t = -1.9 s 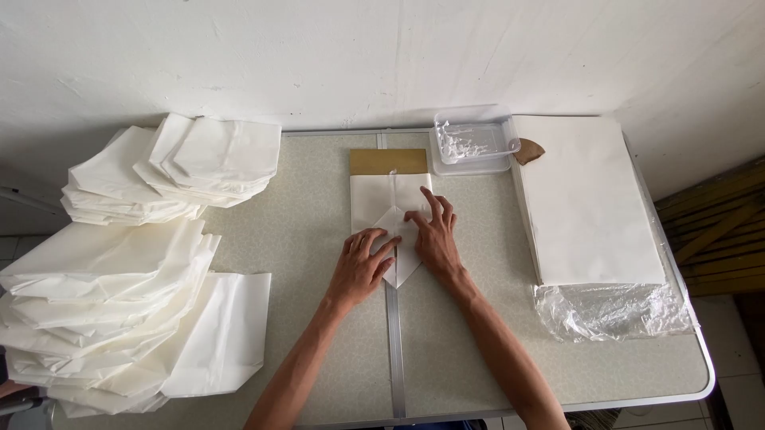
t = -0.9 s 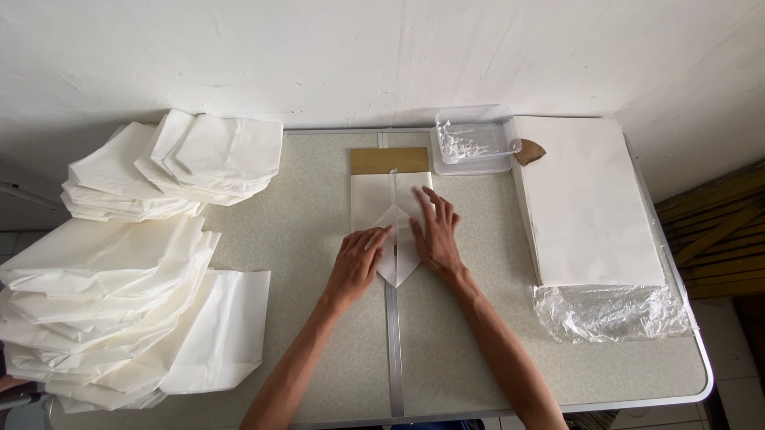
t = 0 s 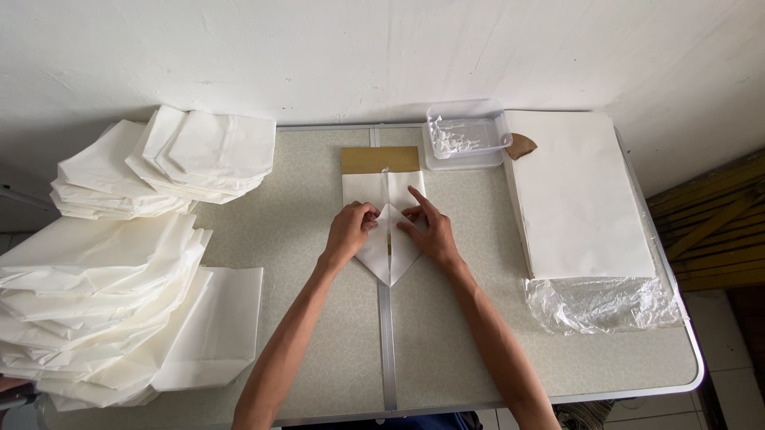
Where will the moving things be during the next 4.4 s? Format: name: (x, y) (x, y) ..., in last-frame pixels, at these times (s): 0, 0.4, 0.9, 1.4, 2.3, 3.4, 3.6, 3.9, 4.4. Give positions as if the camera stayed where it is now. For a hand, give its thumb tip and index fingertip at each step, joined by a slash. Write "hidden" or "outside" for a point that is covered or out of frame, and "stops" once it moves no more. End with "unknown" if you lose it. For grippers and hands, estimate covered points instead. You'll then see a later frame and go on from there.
white paper bag: (386, 220) (386, 218) (387, 219) (387, 219) (390, 220) (389, 194) stops
yellow-brown cardboard template: (380, 160) (383, 160) (382, 160) (378, 162) (382, 163) (375, 139) stops
left hand: (377, 224)/(378, 219) (375, 230)/(379, 225) (372, 231)/(382, 221) (382, 234)/(380, 224) (386, 231)/(388, 216) (394, 216)/(386, 199) stops
right hand: (401, 224)/(409, 188) (403, 233)/(406, 193) (401, 238)/(402, 197) (398, 238)/(397, 202) (403, 232)/(400, 205) (416, 252)/(396, 256) (419, 248)/(400, 253) (420, 249)/(399, 251) (425, 251)/(392, 253)

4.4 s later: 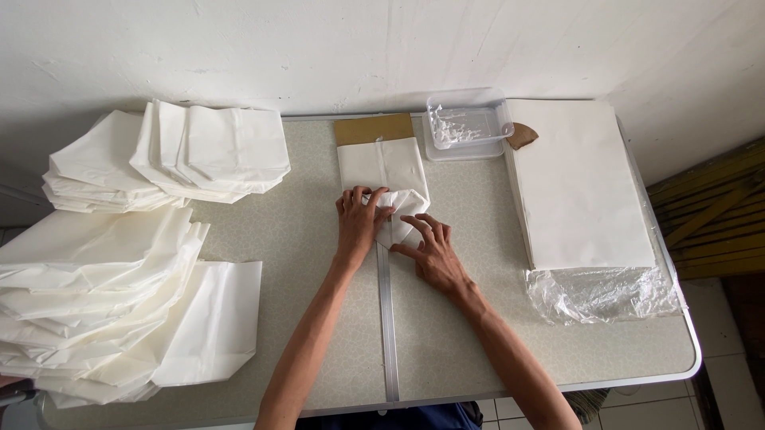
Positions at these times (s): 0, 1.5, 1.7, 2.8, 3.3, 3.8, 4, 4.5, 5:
yellow-brown cardboard template: (374, 129) (385, 133) (384, 133) (382, 139) stops
left hand: (392, 208)/(385, 192) (386, 228)/(378, 220) (383, 257)/(377, 245) (379, 246)/(380, 246) (383, 253)/(379, 249) (385, 237)/(382, 239) (385, 236)/(382, 236) (388, 234)/(376, 209) (396, 232)/(390, 213)
right hand: (424, 244)/(390, 246) (405, 241)/(395, 230) (405, 243)/(392, 236) (403, 245)/(395, 229) (404, 248)/(394, 232) (405, 238)/(406, 205) stops

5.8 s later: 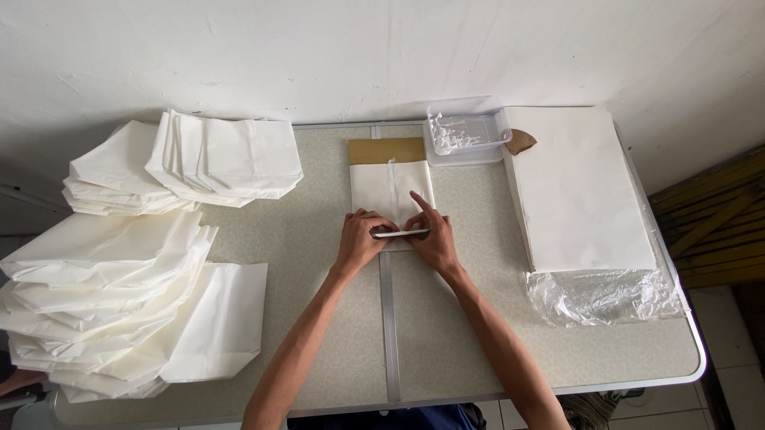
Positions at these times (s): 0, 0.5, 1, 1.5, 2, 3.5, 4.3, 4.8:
white paper bag: (393, 204) (391, 204) (392, 203) (392, 195) (403, 188) (402, 198) (399, 192) (397, 190)
yellow-brown cardboard template: (386, 150) (384, 150) (387, 148) (385, 126) (406, 118) (403, 131) (395, 121) (393, 118)
left hand: (396, 236)/(396, 228) (390, 252)/(397, 239) (390, 249)/(347, 214) (391, 247)/(350, 208) (384, 244)/(359, 201) (383, 240)/(379, 234) stops
right hand: (401, 240)/(412, 194) (397, 252)/(399, 208) (409, 240)/(433, 195) (419, 231)/(451, 185) (424, 223)/(443, 189) (412, 243)/(422, 229) (415, 230)/(420, 237) (417, 229)/(420, 229)

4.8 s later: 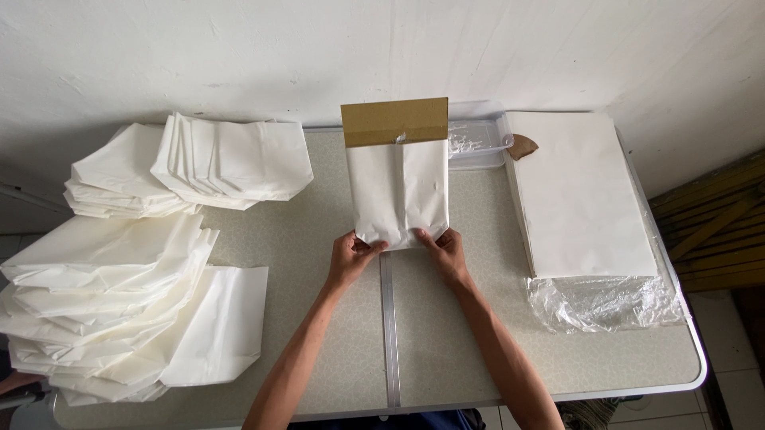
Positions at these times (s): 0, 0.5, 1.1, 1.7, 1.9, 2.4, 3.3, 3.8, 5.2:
white paper bag: (399, 195) (382, 207) (403, 236) (389, 240) (395, 241) (396, 235) (473, 177) (427, 150) (274, 162)
yellow-brown cardboard template: (396, 122) (352, 145) (341, 197) (321, 216) (335, 234) (327, 237) (340, 249) (383, 259) (383, 259)
left hand: (389, 247)/(377, 240) (360, 227)/(337, 199) (367, 224)/(351, 210) (348, 228)/(333, 210) (324, 221)/(314, 203) (325, 227)/(327, 239) (298, 227)/(286, 243) (393, 220)/(391, 202) (339, 237)/(343, 232)
right hand: (418, 233)/(421, 233) (416, 233)/(415, 223) (452, 220)/(449, 193) (432, 241)/(440, 210) (445, 234)/(455, 203) (451, 226)/(461, 202) (523, 198)/(523, 186) (451, 209)/(462, 186) (313, 175)/(336, 151)

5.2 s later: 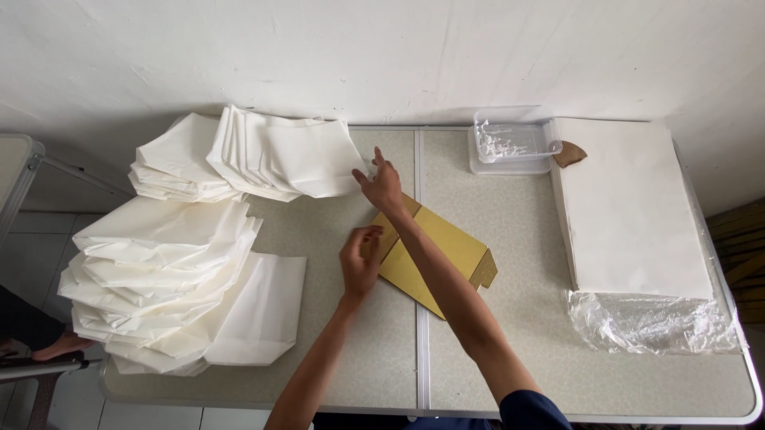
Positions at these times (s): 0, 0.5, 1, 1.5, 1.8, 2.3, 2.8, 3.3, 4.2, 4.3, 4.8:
white paper bag: (317, 156) (307, 157) (312, 156) (376, 144) (405, 162) (418, 195) (418, 188) (358, 149) (304, 146) (304, 146) (312, 147)
stack of folded white paper bags: (282, 155) (282, 152) (290, 154) (368, 138) (398, 148) (420, 179) (415, 175) (359, 161) (304, 159) (304, 158) (313, 161)
left hand: (376, 234)/(381, 229) (304, 176)/(241, 193) (299, 172)/(262, 174) (356, 187)/(314, 174) (320, 164)/(326, 144) (388, 208)/(354, 159) (409, 194)/(353, 145) (362, 175)/(334, 141) (330, 207)/(322, 173) (331, 209)/(323, 173) (433, 205)/(439, 179)
right hand: (354, 172)/(377, 149) (353, 177)/(356, 155) (355, 153)/(366, 154) (391, 148)/(402, 138) (424, 167)/(437, 143) (422, 195)/(454, 153) (420, 201)/(445, 167) (371, 164)/(393, 152) (327, 148)/(360, 139) (338, 146)/(364, 138) (438, 171)/(442, 146)

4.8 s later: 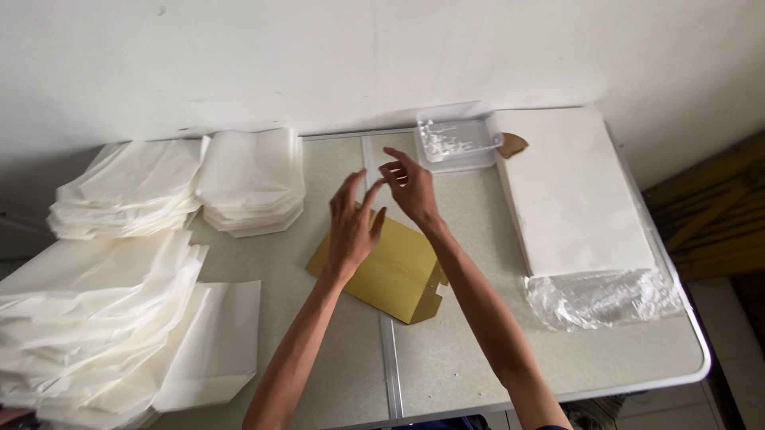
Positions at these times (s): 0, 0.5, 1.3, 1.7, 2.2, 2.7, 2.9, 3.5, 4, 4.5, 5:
yellow-brown cardboard template: (382, 265) (382, 265) (382, 265) (382, 265) (390, 260) (389, 294) (388, 290) (388, 290) (344, 265) (283, 156) (375, 243)
flat white paper sheet: (569, 189) (569, 189) (574, 179) (527, 124) (456, 174) (406, 213) (401, 220) (403, 204) (406, 202) (426, 238) (432, 251)
left hand: (383, 208)/(384, 181) (488, 212)/(491, 202) (505, 223)/(527, 211) (516, 218)/(522, 203) (359, 225)/(359, 217) (346, 252)/(328, 256) (308, 248)/(303, 247) (336, 245)/(320, 256) (291, 236)/(285, 230) (211, 113)/(189, 141) (363, 178)/(365, 169)
right hand: (383, 173)/(384, 147) (513, 199)/(530, 168) (553, 162)/(564, 137) (522, 154)/(543, 114) (436, 220)/(423, 196) (399, 255)/(376, 236) (393, 267)/(371, 257) (429, 229)/(417, 202) (426, 242)/(414, 202) (413, 286)/(399, 241) (441, 217)/(440, 189)

